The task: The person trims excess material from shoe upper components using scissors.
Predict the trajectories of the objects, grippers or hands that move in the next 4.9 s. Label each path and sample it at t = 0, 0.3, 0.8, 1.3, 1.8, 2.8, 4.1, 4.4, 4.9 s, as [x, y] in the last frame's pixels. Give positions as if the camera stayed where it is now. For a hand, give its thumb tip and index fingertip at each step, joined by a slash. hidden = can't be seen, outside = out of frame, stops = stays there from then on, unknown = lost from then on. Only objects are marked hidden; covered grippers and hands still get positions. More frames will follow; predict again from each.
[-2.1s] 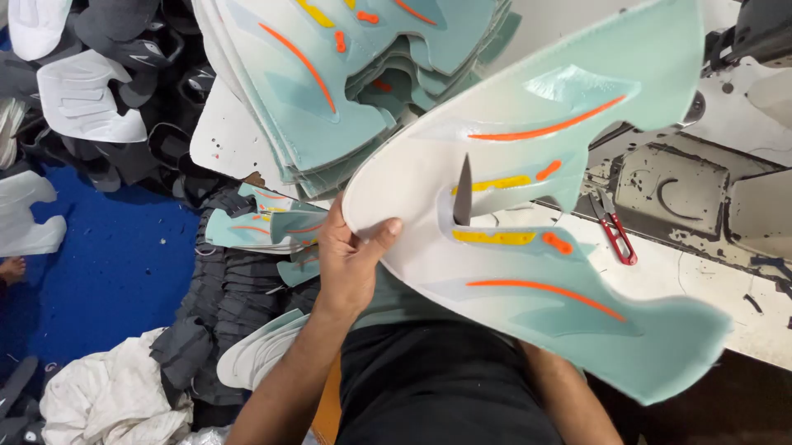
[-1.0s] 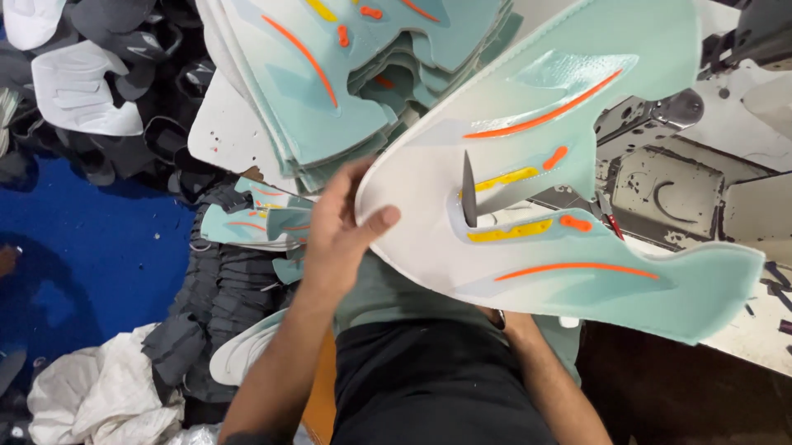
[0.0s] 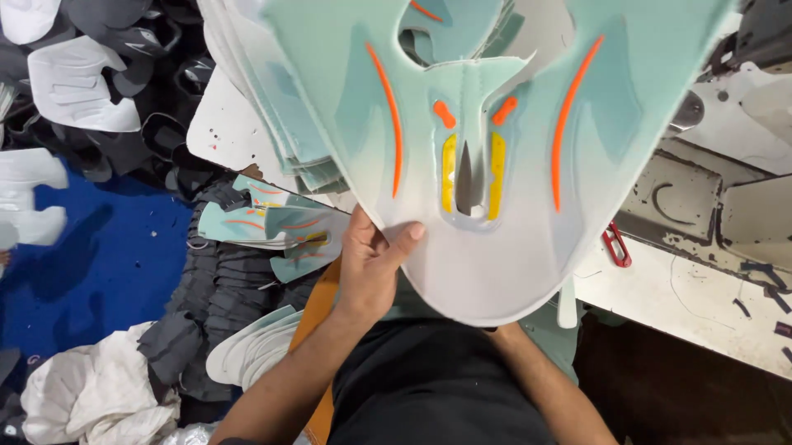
large black-handled scissors: [465, 192] [471, 205] [476, 208] [486, 197] [488, 221] [483, 222] [478, 290] [471, 227] [477, 221]
mint and white shoe upper: [474, 167] [476, 178] [479, 189] [489, 211] [486, 236] [462, 261] [497, 286] [479, 216] [134, 194]
left hand: [419, 231]/[403, 192] [410, 210]/[395, 177] [417, 221]/[406, 190] [431, 239]/[425, 215] [427, 225]/[423, 203] [422, 231]/[426, 203] [445, 238]/[455, 213] [403, 233]/[390, 212] [148, 230]/[120, 245]
right hand: [454, 280]/[453, 247] [457, 266]/[455, 238] [466, 263]/[458, 237] [477, 260]/[460, 238] [489, 260]/[473, 239] [466, 262]/[476, 229] [475, 263]/[477, 252] [473, 260]/[476, 255] [460, 253]/[464, 261]

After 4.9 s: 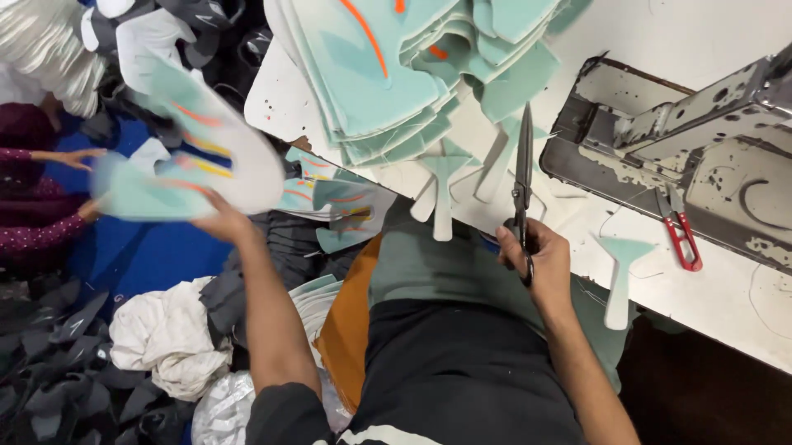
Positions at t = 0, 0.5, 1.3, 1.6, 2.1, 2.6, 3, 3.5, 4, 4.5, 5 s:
large black-handled scissors: [522, 198] [526, 198] [520, 204] [524, 208] [511, 208] [523, 199] [518, 185] [533, 194] [534, 204] [524, 225] [522, 224]
mint and white shoe upper: [198, 155] [307, 185] stops
mint and white shoe upper: [377, 25] [377, 25] outside outside outside [567, 32] [515, 67] [514, 107] [524, 125] [527, 133] [526, 145]
left hand: [208, 188]/[185, 201] [288, 65]/[227, 27] [352, 41]/[281, 1] [336, 38]/[294, 17] [332, 22]/[281, 2] [452, 170]/[403, 107] [459, 184]/[413, 128] [457, 186]/[450, 155] [455, 192]/[457, 171] [444, 172]/[446, 146] [446, 178]/[449, 148]
right hand: [500, 230]/[503, 240] [503, 231]/[507, 241] [503, 240]/[509, 251] [504, 240]/[511, 252] [497, 246]/[505, 259] [491, 271]/[487, 236] [496, 253]/[494, 243] [496, 266]/[501, 244] [509, 253]/[509, 245] [526, 278]/[528, 273] [513, 272]/[514, 267]

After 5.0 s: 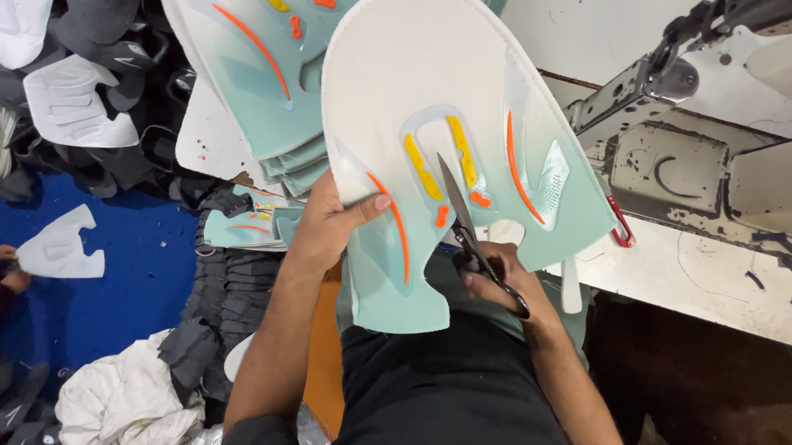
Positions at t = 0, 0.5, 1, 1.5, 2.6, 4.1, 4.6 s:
large black-handled scissors: [469, 232] [452, 239] [464, 235] [462, 229] [436, 169] [422, 167] [438, 174]
mint and white shoe upper: [445, 167] [440, 180] [453, 192] [453, 192] [442, 194] [449, 167] [460, 168]
left hand: [388, 199]/[387, 170] [374, 174]/[348, 135] [389, 190]/[374, 158] [389, 165]/[378, 139] [354, 191]/[347, 154] [342, 208]/[322, 176] [361, 208]/[336, 178]
right hand: [466, 280]/[468, 274] [445, 288]/[438, 285] [453, 279]/[455, 280] [453, 275]/[457, 280] [433, 254]/[435, 248] [421, 256]/[418, 263] [428, 265]/[422, 251]

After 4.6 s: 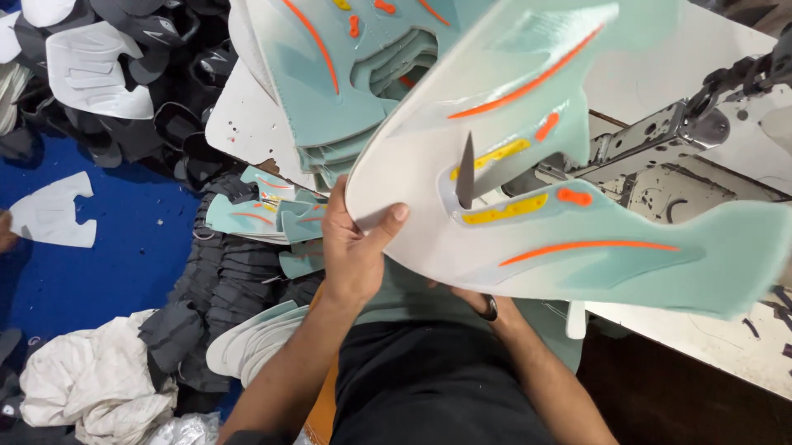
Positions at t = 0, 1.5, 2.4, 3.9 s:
large black-handled scissors: [465, 185] [476, 184] [477, 183] [482, 209]
mint and white shoe upper: [507, 183] [476, 148] [486, 170] [474, 241]
left hand: [403, 208]/[381, 176] [413, 196]/[400, 166] [426, 220]/[422, 195] [411, 214]/[414, 192]
right hand: [443, 274]/[439, 259] [471, 266]/[473, 240] [465, 257]/[467, 227] [463, 252]/[460, 245]

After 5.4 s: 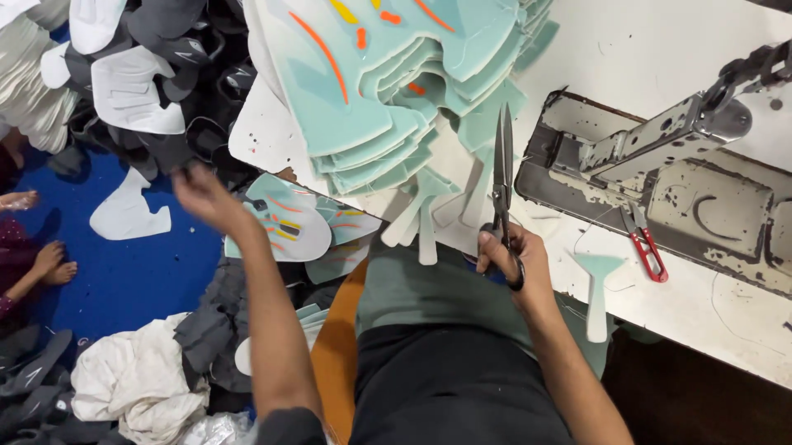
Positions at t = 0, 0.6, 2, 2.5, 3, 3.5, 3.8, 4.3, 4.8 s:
large black-handled scissors: [502, 198] [492, 214] [496, 199] [510, 212] [496, 219] [492, 215] [481, 218] [493, 228] [499, 221]
mint and white shoe upper: [361, 22] outside [450, 124] [470, 137] [474, 142] [478, 151] [475, 149] [491, 185] [495, 206]
left hand: [198, 169]/[179, 167] [337, 63]/[275, 21] [433, 201]/[436, 183] [442, 205]/[444, 188] [418, 184]/[423, 166] [418, 194]/[421, 172] [415, 150]/[392, 108] [429, 181]/[418, 145] [437, 176]/[429, 141]
right hand: [482, 237]/[485, 251] [478, 244]/[479, 255] [465, 250]/[463, 241] [479, 245]/[476, 226] [498, 269]/[492, 257] [491, 263]/[488, 254] [476, 269]/[462, 275] [481, 270]/[480, 273] [472, 264]/[467, 240]

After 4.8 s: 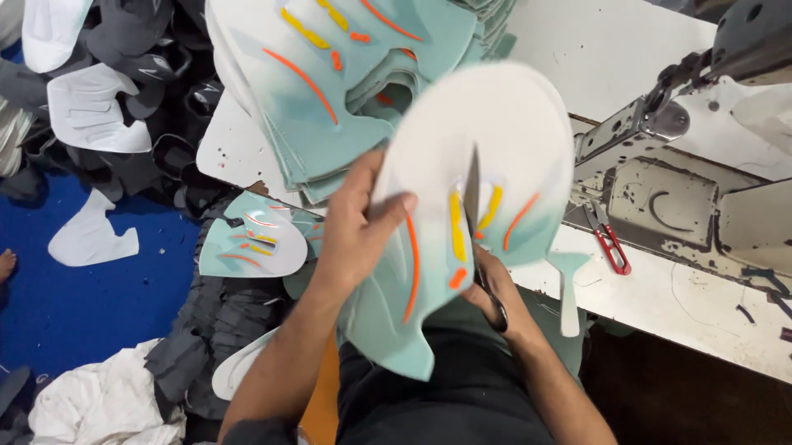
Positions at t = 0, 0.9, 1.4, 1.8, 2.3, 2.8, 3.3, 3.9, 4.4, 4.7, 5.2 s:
large black-handled scissors: [475, 235] [444, 183] [428, 186] [434, 187] [448, 186] [445, 187] [449, 197] [455, 184] [459, 199] [455, 187] [476, 198]
mint and white shoe upper: [470, 222] [461, 211] [459, 198] [470, 193] [473, 191] [483, 186] [479, 186] [457, 159] [441, 172] [447, 175] [473, 212]
left hand: [412, 196]/[402, 161] [372, 204]/[361, 176] [362, 216]/[350, 184] [374, 227]/[361, 199] [371, 210]/[351, 175] [390, 227]/[379, 196] [398, 228]/[382, 190] [406, 229]/[394, 199] [392, 209]/[382, 189] [395, 209]/[390, 191] [412, 228]/[410, 206]
right hand: [451, 280]/[445, 255] [438, 274]/[435, 265] [430, 274]/[426, 268] [426, 278]/[423, 274] [467, 279]/[464, 241] [431, 270]/[430, 278] [439, 275]/[440, 247] [447, 267]/[443, 243] [454, 262]/[447, 241] [459, 257]/[450, 237] [466, 259]/[451, 238]

